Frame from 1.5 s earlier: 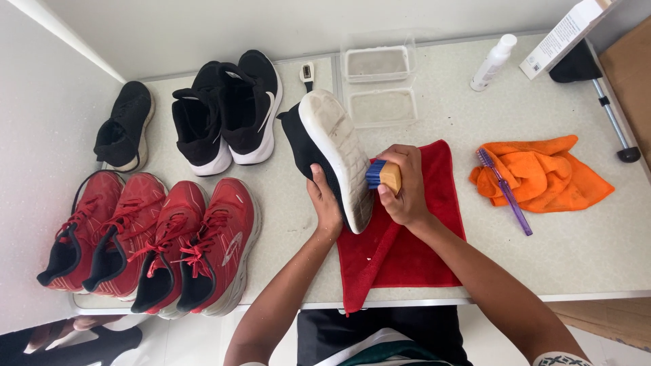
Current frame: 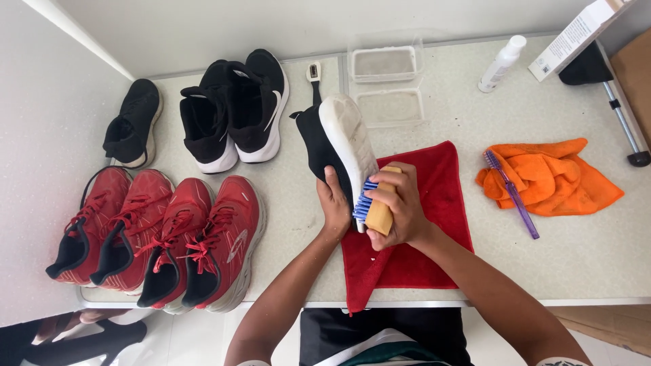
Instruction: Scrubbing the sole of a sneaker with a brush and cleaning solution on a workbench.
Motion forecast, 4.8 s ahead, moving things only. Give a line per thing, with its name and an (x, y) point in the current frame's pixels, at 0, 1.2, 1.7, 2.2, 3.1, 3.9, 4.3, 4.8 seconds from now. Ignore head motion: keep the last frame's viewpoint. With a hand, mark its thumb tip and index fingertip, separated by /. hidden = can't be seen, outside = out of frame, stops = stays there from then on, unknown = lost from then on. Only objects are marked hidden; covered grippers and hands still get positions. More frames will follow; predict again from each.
wooden brush with blue bristles: (377, 203) (365, 198) (374, 186) (384, 172) (374, 181) (387, 170) (379, 175) (375, 184)
left hand: (328, 162)/(336, 149) (332, 165)/(345, 161) (330, 158)/(347, 156) (327, 152)/(350, 158) (332, 158)/(352, 163) (333, 151)/(352, 159) (332, 156)/(351, 162) (327, 159)/(347, 161)
right hand: (363, 231)/(365, 193) (350, 224)/(349, 188) (366, 202)/(364, 167) (378, 178)/(378, 148) (365, 201)/(360, 164) (381, 181)/(380, 140) (367, 191)/(366, 154) (365, 204)/(360, 165)

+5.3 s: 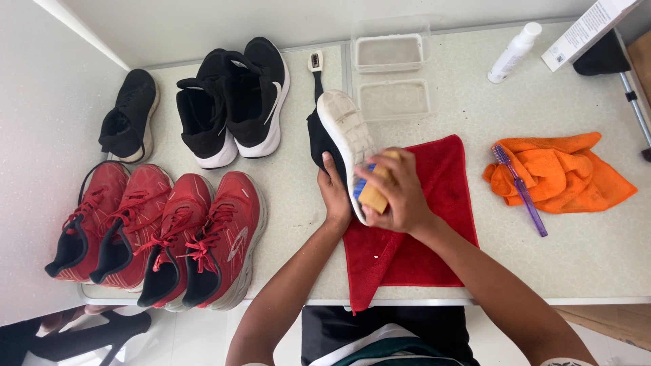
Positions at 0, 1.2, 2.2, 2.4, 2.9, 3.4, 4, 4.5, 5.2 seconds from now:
wooden brush with blue bristles: (373, 186) (383, 174) (369, 195) (392, 165) (388, 166) (383, 173) (386, 170) (379, 176) (384, 173)
left hand: (329, 156)/(346, 155) (325, 153)/(345, 149) (326, 154)/(345, 152) (324, 149)/(346, 146) (320, 155)/(340, 150) (321, 157)/(338, 152) (320, 154)/(340, 150) (318, 160)/(335, 157) (316, 150)/(334, 145)
right hand: (363, 208)/(355, 169) (375, 187)/(373, 149) (358, 219)/(350, 186) (385, 171)/(388, 139) (382, 172)/(385, 144) (375, 182)/(374, 152) (378, 177)/(381, 149) (372, 185)/(371, 156) (375, 177)/(376, 150)

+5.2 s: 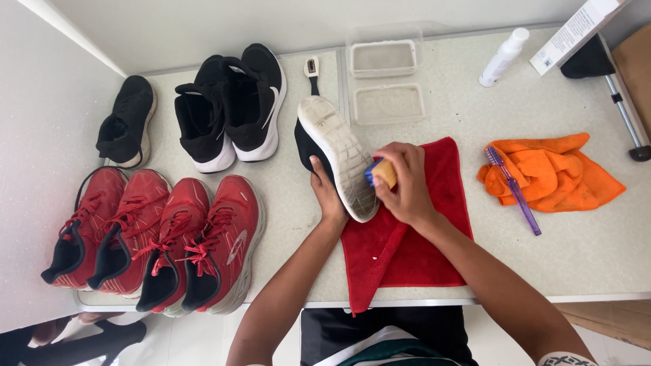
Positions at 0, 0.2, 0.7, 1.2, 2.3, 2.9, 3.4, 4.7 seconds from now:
wooden brush with blue bristles: (381, 174) (363, 199) (361, 204) (364, 198) (369, 190) (376, 182) (401, 179) outside
left hand: (315, 153)/(332, 148) (317, 163)/(331, 159) (318, 162)/(332, 158) (323, 156)/(336, 149) (328, 159)/(341, 154) (322, 157)/(336, 151) (326, 155)/(343, 149) (321, 154)/(345, 158)
right hand: (373, 178)/(373, 152) (352, 225)/(342, 195) (351, 231)/(338, 201) (352, 221)/(345, 187) (357, 213)/(352, 182) (367, 194)/(366, 166) (410, 174)/(395, 172) outside/(482, 349)

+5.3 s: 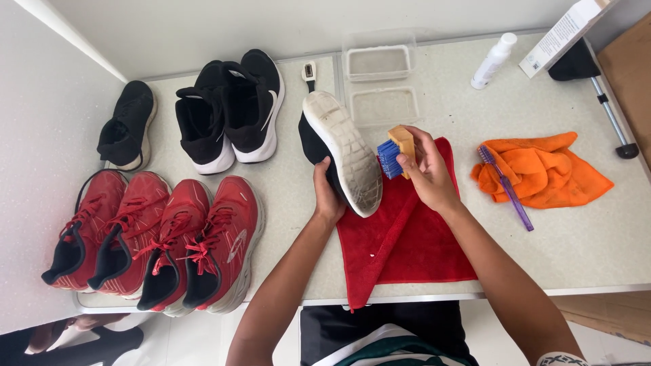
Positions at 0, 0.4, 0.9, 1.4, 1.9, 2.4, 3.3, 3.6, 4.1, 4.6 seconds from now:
black sneaker with white sole: (340, 151) (335, 140) (336, 141) (338, 141) (344, 139) (352, 143) (350, 143) (346, 139) stops
wooden brush with blue bristles: (398, 154) (397, 151) (394, 163) (397, 155) (391, 165) (402, 155) (399, 156) (397, 159) (392, 161) (388, 169)
left hand: (326, 151)/(346, 147) (329, 149)/(338, 133) (356, 165)/(351, 139) (353, 159)/(352, 142) (365, 160)/(363, 153) (370, 161)/(369, 157) (367, 161)/(367, 154) stops
right hand: (398, 156)/(402, 128) (397, 162)/(405, 129) (391, 170)/(394, 139) (390, 170)/(403, 136) (382, 196)/(387, 156) (394, 179)/(399, 143) (387, 183)/(394, 144) (386, 183)/(392, 148) (380, 188)/(385, 149) (376, 198)/(379, 161)

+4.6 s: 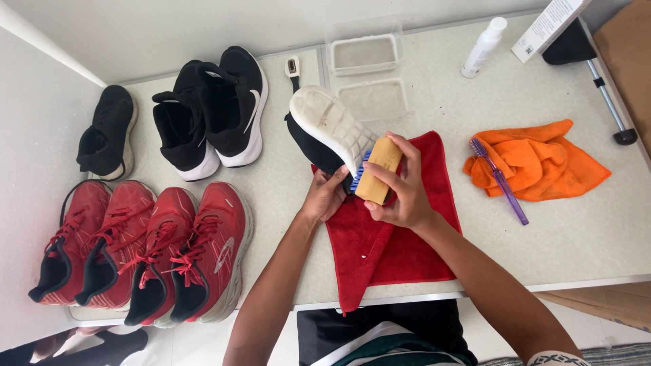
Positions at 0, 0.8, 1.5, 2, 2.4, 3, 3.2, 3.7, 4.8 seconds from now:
black sneaker with white sole: (328, 136) (346, 146) (338, 143) (341, 144) (341, 144) (340, 143) (341, 142) (339, 142) (325, 140)
wooden brush with blue bristles: (375, 171) (418, 132) (366, 36) (357, 44) (357, 43) (365, 39) (363, 44) (372, 9) (370, 84)
left hand: (351, 164)/(352, 152) (354, 166)/(353, 154) (340, 160)/(347, 144) (343, 159)/(351, 145) (344, 160)/(352, 144) (343, 159)/(352, 144) (342, 159)/(351, 143) (339, 157)/(348, 141) (319, 149)/(339, 138)
right hand: (364, 201)/(365, 163) (408, 147)/(422, 117) (348, 51)/(375, 29) (347, 58)/(362, 37) (361, 55)/(368, 37) (366, 55)/(375, 35) (364, 56)/(374, 35) (372, 20)/outside (376, 94)/(377, 73)

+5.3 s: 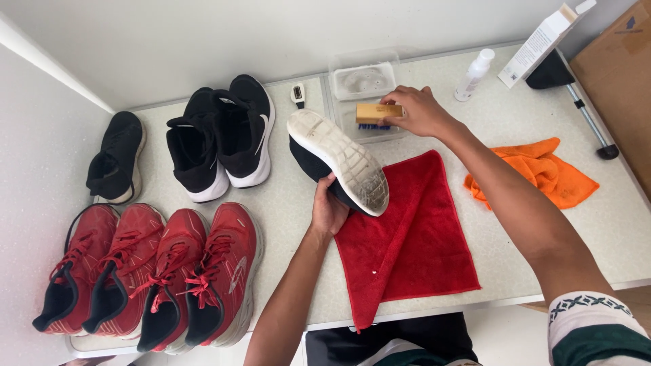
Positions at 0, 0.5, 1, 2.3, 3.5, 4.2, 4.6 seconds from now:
wooden brush with blue bristles: (377, 116) (398, 94) (430, 134) (384, 196) (391, 183) (395, 173) (396, 174)
left hand: (331, 170)/(349, 160) (335, 170)/(345, 156) (344, 173)/(345, 155) (353, 177)/(355, 172) (357, 179)/(350, 163) stops
right hand: (383, 119)/(382, 104) (404, 103)/(404, 89) (465, 120)/(418, 116) (376, 225)/(373, 195) (384, 207)/(380, 177) (390, 182)/(391, 160) (391, 185)/(390, 161)

